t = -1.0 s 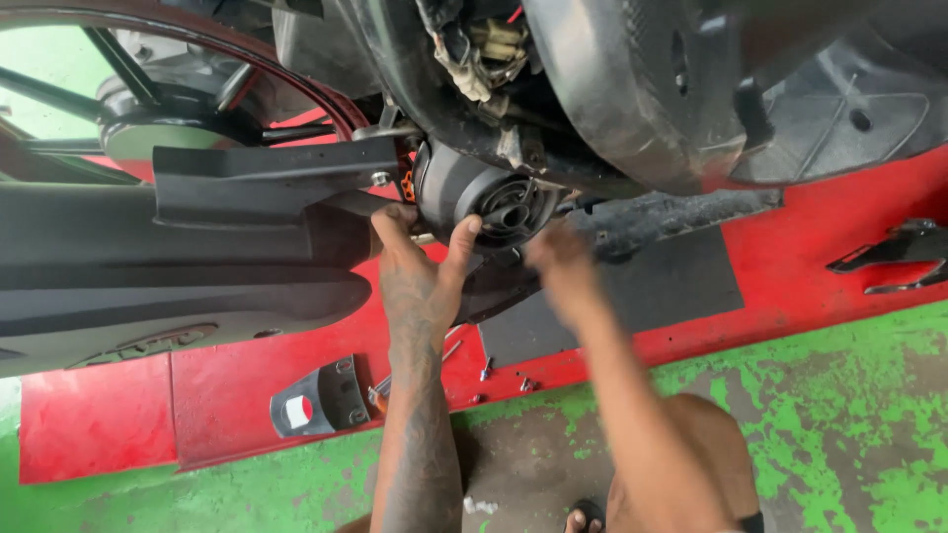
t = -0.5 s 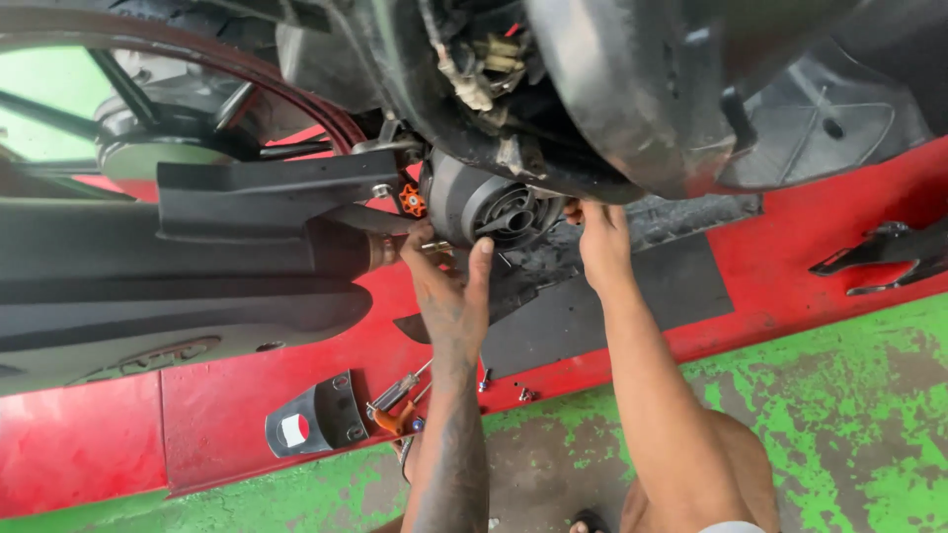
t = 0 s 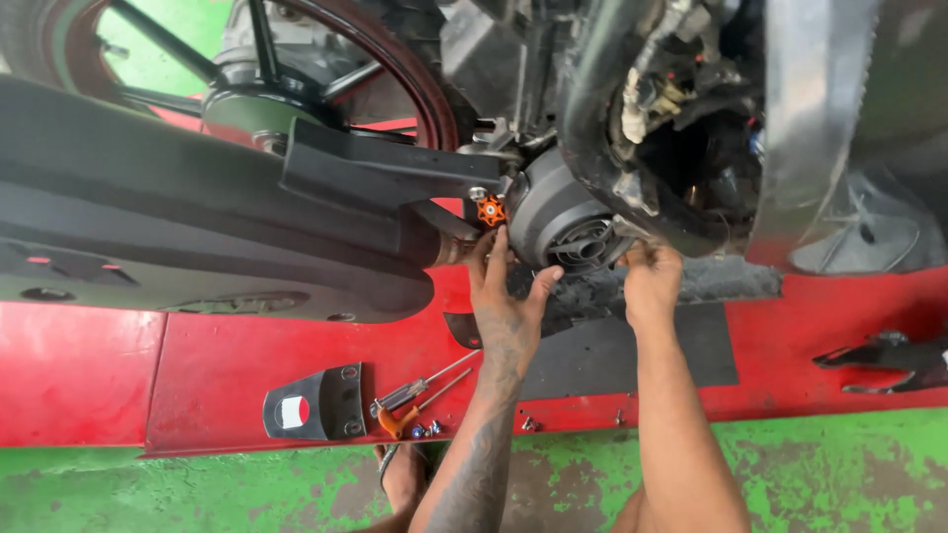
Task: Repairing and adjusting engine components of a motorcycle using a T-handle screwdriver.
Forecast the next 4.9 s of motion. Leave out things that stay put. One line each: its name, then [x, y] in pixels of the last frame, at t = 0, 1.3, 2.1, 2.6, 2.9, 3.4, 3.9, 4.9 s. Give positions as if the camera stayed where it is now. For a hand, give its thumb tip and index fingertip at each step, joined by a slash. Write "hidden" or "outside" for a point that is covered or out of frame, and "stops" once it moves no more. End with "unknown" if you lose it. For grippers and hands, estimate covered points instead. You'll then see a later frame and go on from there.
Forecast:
round gray engine fan cover: [566, 219] [569, 215] [579, 208] [582, 202] [587, 193] [587, 189] [571, 202] [571, 202]
left hand: [561, 272]/[503, 230] [559, 259]/[511, 233] [549, 255]/[507, 229] [542, 251]/[509, 226] [551, 246]/[546, 228] [535, 236]/[546, 210] [530, 312]/[519, 271] [488, 444]/[498, 362]
right hand: [637, 241]/[619, 254] [631, 242]/[620, 237] [629, 232]/[613, 234] [629, 223]/[620, 236] [634, 224]/[633, 228] [634, 225]/[631, 230] [671, 357]/[673, 335] [654, 392]/[634, 392]

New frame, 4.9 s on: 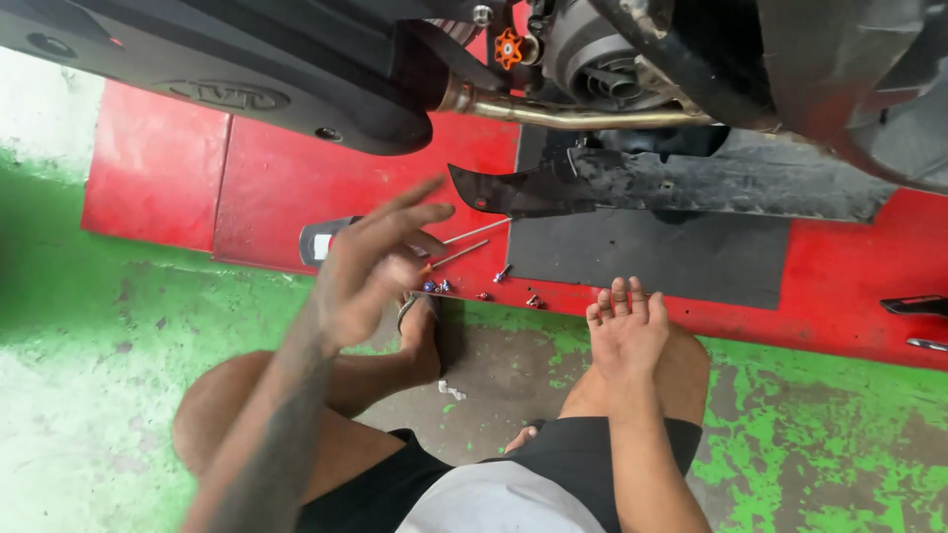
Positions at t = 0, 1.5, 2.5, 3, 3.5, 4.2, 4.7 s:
left hand: [411, 260]/[454, 201] [495, 252]/[510, 246] unknown
right hand: [659, 291]/[636, 288] outside unknown

